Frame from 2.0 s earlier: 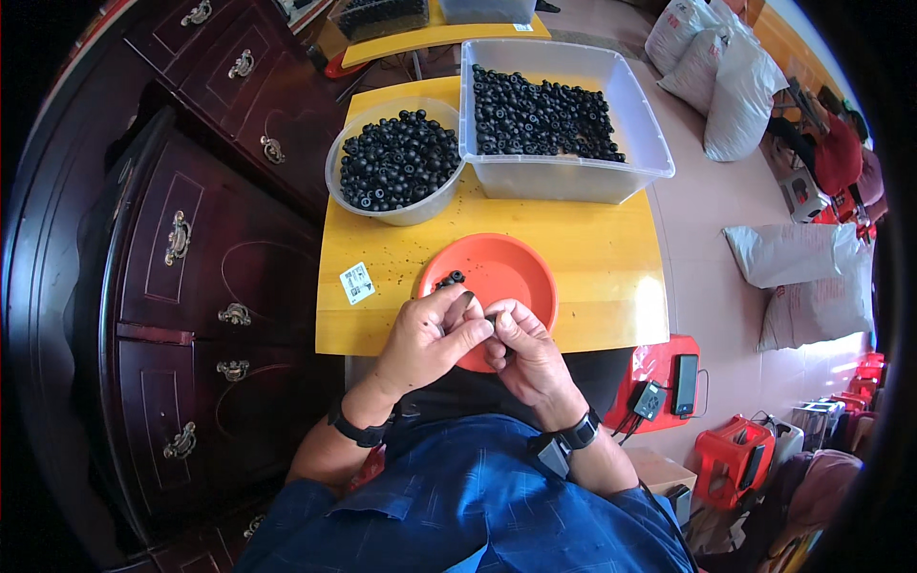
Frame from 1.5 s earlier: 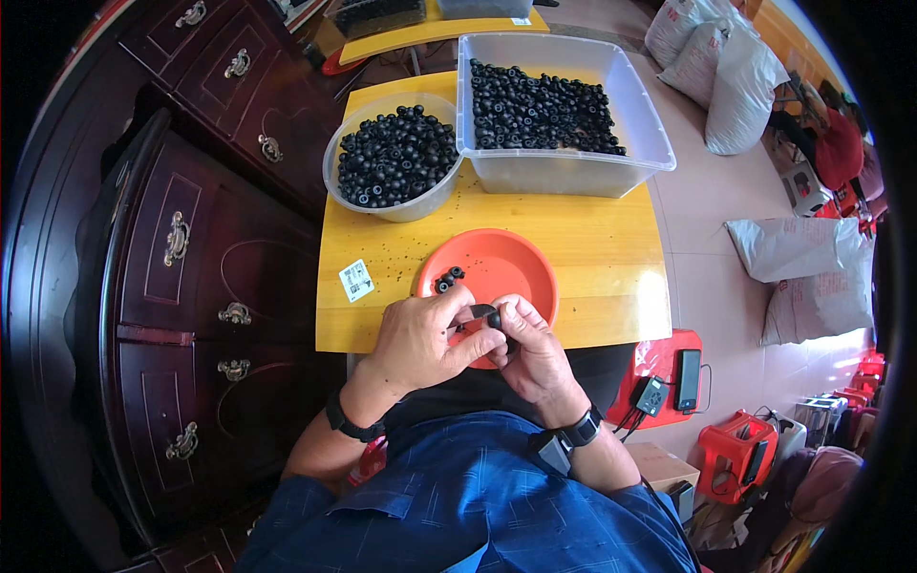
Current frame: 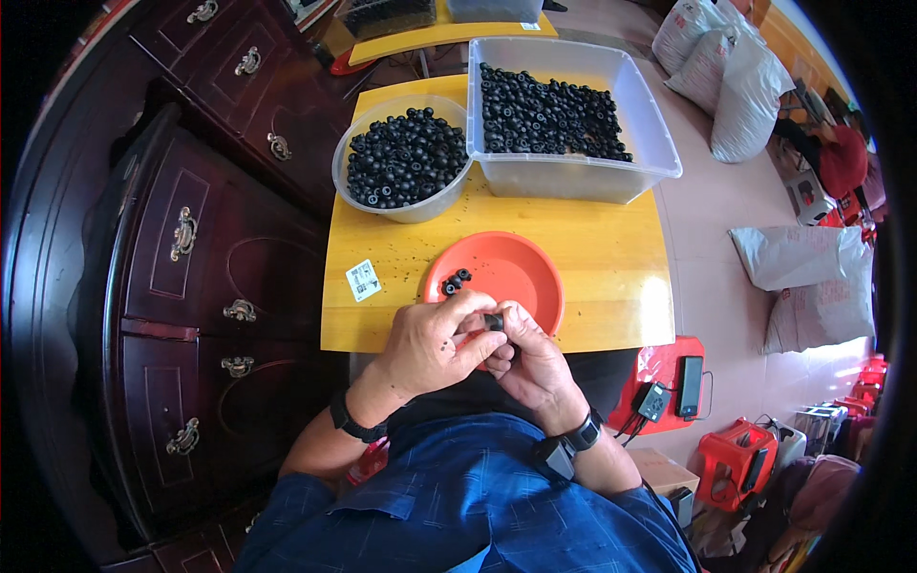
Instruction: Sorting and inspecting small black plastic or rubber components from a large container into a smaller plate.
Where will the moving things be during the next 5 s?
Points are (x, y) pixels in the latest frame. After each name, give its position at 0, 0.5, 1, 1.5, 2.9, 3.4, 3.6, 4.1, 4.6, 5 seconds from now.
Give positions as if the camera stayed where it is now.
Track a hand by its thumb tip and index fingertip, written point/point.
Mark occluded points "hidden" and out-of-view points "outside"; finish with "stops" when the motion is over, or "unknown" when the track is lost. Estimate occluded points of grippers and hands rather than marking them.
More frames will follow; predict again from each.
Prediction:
small metal trimming blade: (477, 322) (422, 192) (500, 334) hidden (499, 325) (497, 319) (490, 320) (492, 322) (493, 320) (470, 303)
small black rubber ring: hidden (511, 334) (505, 330) (499, 326) (507, 329) (506, 326) (505, 325) (505, 325) (507, 324) (484, 300)
left hand: (503, 328)/(485, 313) (431, 210)/(410, 203) (505, 352)/(504, 323) (506, 342)/(501, 313) (519, 344)/(479, 328) (516, 343)/(477, 324) (520, 344)/(480, 324) (522, 346)/(482, 324) (514, 336)/(489, 317) (482, 316)/(466, 308)
right hand: (514, 310)/(508, 321) (521, 306)/(513, 298) (516, 301)/(486, 296) (508, 315)/(488, 314) (523, 309)/(517, 322) (522, 307)/(517, 317) (521, 307)/(517, 317) (521, 306)/(517, 318) (524, 306)/(518, 320) (524, 322)/(525, 320)

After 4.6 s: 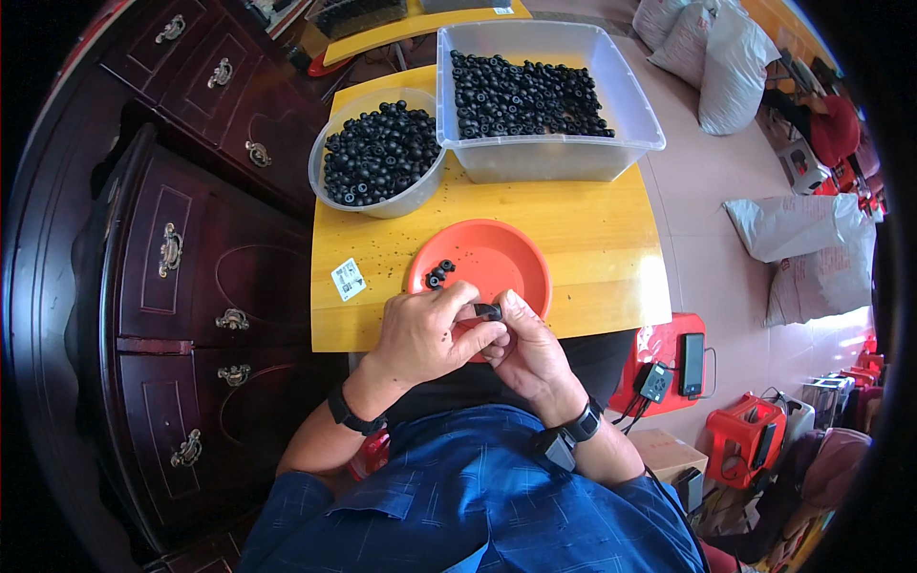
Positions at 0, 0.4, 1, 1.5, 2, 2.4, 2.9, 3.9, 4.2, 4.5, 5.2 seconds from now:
orange plastic plate: (479, 285) (479, 285) (479, 285) (479, 285) (479, 285) (478, 301) (483, 291) (556, 247) stops
small metal trimming blade: (477, 309) (453, 294) (390, 270) (422, 293) (426, 294) (420, 287) (417, 289) (465, 294) (480, 314) (475, 314) (447, 302)
small black rubber ring: (493, 312) (466, 289) hidden hidden hidden hidden hidden hidden hidden hidden hidden
handful of black rubber rings: (440, 274) (440, 274) (440, 274) (440, 274) hidden hidden hidden (531, 314) (499, 333) (490, 336) (481, 346)
left hand: (499, 324)/(473, 307) (466, 306)/(449, 299) (403, 282)/(390, 286) (429, 305)/(413, 321) (433, 307)/(420, 321) (430, 303)/(417, 318) (428, 303)/(416, 318) (475, 313)/(467, 303) (488, 331)/(481, 306) (479, 333)/(471, 302) (469, 318)/(450, 314)
right hand: (509, 292)/(504, 307) (511, 310)/(511, 307) (494, 320)/(495, 299) (488, 329)/(480, 311) (446, 318)/(442, 283) (456, 374)/(450, 338) (465, 350)/(483, 343) (551, 272)/(528, 273) (511, 284)/(487, 286) (491, 291)/(463, 288) (472, 305)/(460, 314)

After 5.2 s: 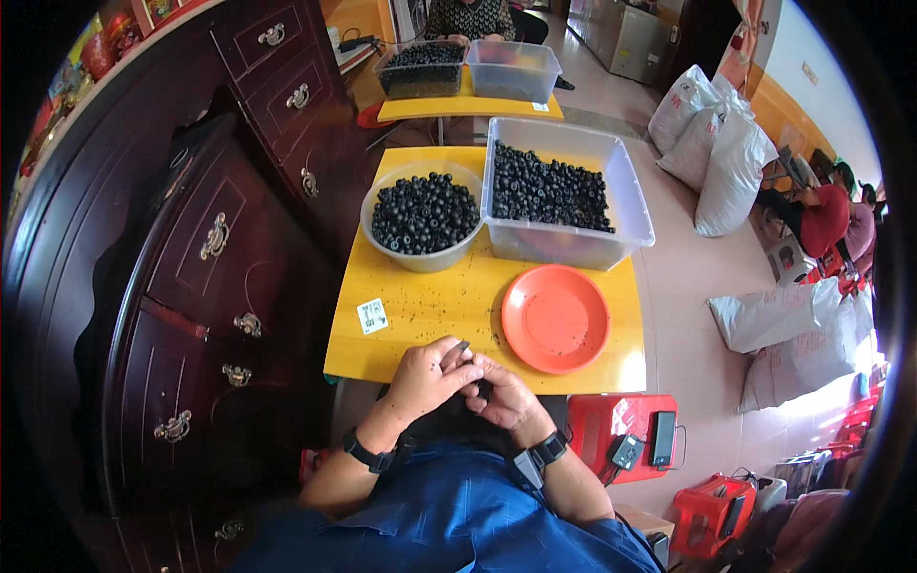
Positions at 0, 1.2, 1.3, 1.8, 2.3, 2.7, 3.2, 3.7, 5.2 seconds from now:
small black rubber ring: hidden (473, 359) (472, 359) (472, 355) (472, 356) (456, 344) hidden hidden hidden
left hand: (475, 366)/(459, 360) (472, 365)/(458, 356) (476, 368)/(455, 358) (478, 362)/(455, 354) (470, 359)/(454, 350) (460, 349)/(452, 341) (470, 359)/(469, 338) (465, 362)/(463, 347) (481, 368)/(455, 361)
right hand: (478, 357)/(466, 363) (484, 351)/(470, 358) (483, 351)/(469, 358) (481, 351)/(470, 358) (483, 348)/(471, 356) (484, 345)/(465, 352) (494, 346)/(466, 344) (482, 351)/(468, 348) (485, 353)/(484, 363)

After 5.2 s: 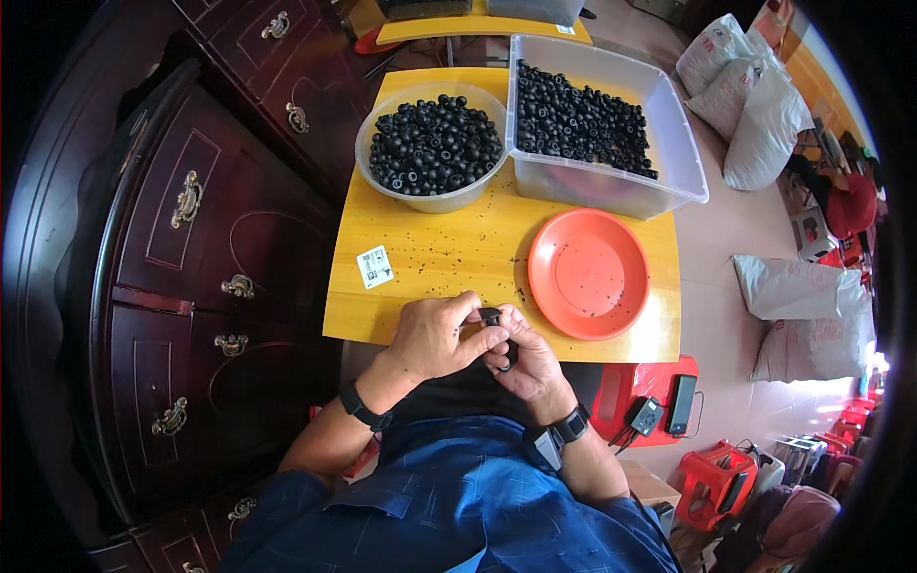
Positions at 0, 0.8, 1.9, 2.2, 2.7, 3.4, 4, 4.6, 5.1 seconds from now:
small metal trimming blade: (476, 315) (477, 314) (485, 305) (468, 265) hidden hidden hidden (475, 320) (481, 330)
small black rubber ring: (490, 317) (493, 316) (497, 312) (479, 264) hidden hidden hidden hidden hidden
small black rubber ring: hidden hidden hidden hidden hidden (498, 311) (502, 314) (492, 322) (495, 330)
left hand: (505, 332)/(474, 321) (506, 331)/(473, 319) (498, 323)/(503, 304) (480, 278)/(471, 266) (498, 342)/(503, 317) (499, 319)/(498, 302) (501, 324)/(489, 320) (508, 347)/(470, 329) (509, 346)/(473, 339)
right hand: (509, 312)/(507, 323) (512, 312)/(508, 321) (511, 308)/(504, 309) (511, 305)/(496, 308) (517, 299)/(488, 293) (511, 308)/(493, 310) (515, 311)/(504, 308) (511, 318)/(500, 316) (509, 319)/(502, 321)

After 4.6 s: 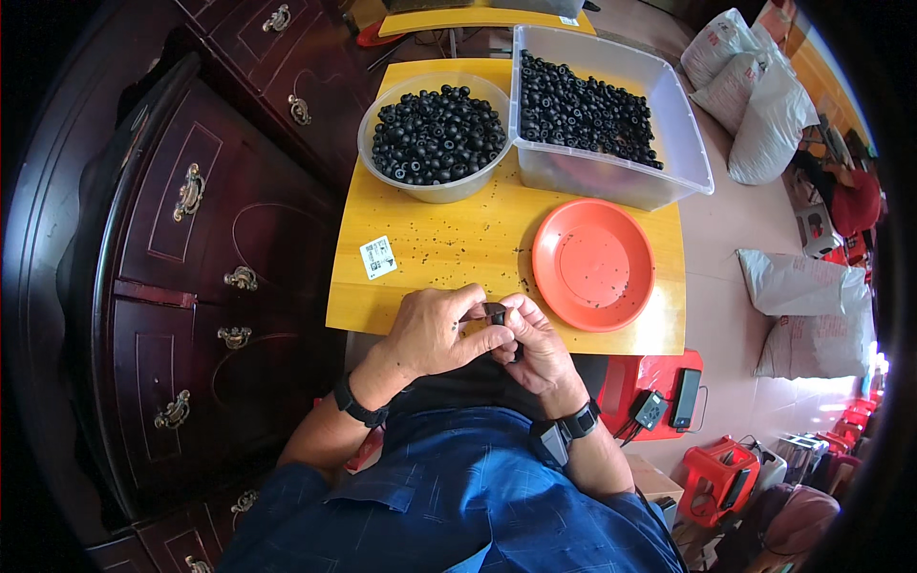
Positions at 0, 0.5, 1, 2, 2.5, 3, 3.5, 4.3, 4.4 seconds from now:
small metal trimming blade: (479, 311) (484, 321) (491, 324) (503, 330) (484, 312) (464, 292) (490, 306) stops
left hand: (511, 338)/(474, 319) (513, 337)/(477, 330) (505, 332)/(492, 307) (499, 338)/(500, 309) (497, 315)/(501, 295) (486, 306)/(487, 299) (506, 330)/(481, 311) (512, 333)/(477, 326) (509, 327)/(481, 316)

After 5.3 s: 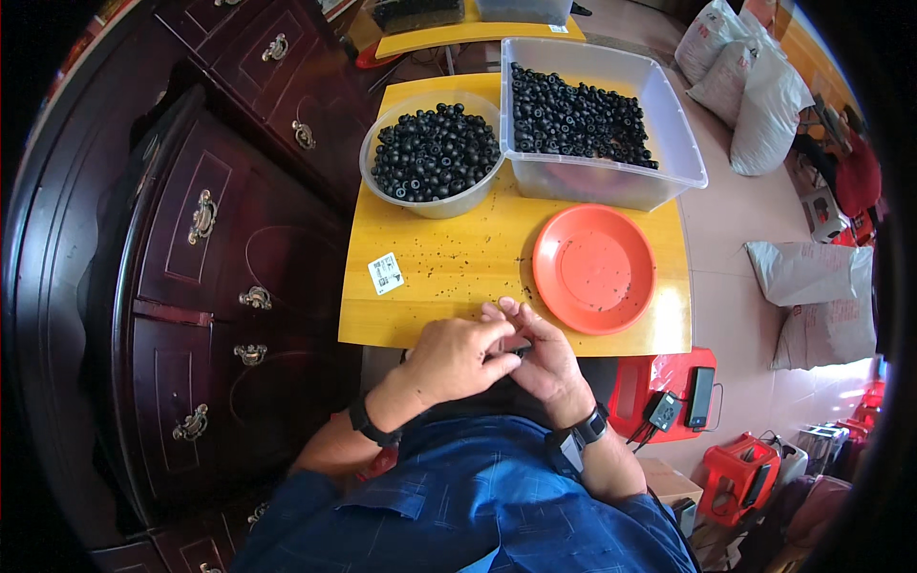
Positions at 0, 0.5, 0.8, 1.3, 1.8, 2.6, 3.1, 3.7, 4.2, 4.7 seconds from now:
small metal trimming blade: (514, 345) (504, 332) (498, 323) (487, 309) (500, 322) (498, 318) (501, 324) (508, 330) (513, 334) (528, 350)
left hand: (511, 357)/(514, 333) (507, 327)/(503, 310) (504, 329)/(506, 310) (503, 320)/(492, 311) (520, 342)/(492, 323) (518, 340)/(486, 324) (517, 340)/(484, 331) (507, 330)/(506, 311) (520, 345)/(517, 321) (530, 355)/(527, 339)
right hand: (529, 302)/(505, 304) (524, 308)/(504, 308) (525, 310)/(507, 316) (529, 310)/(516, 313) (525, 311)/(515, 319) (523, 314)/(520, 324) (525, 314)/(524, 325) (521, 310)/(508, 319) (530, 308)/(507, 308) (547, 311)/(539, 310)

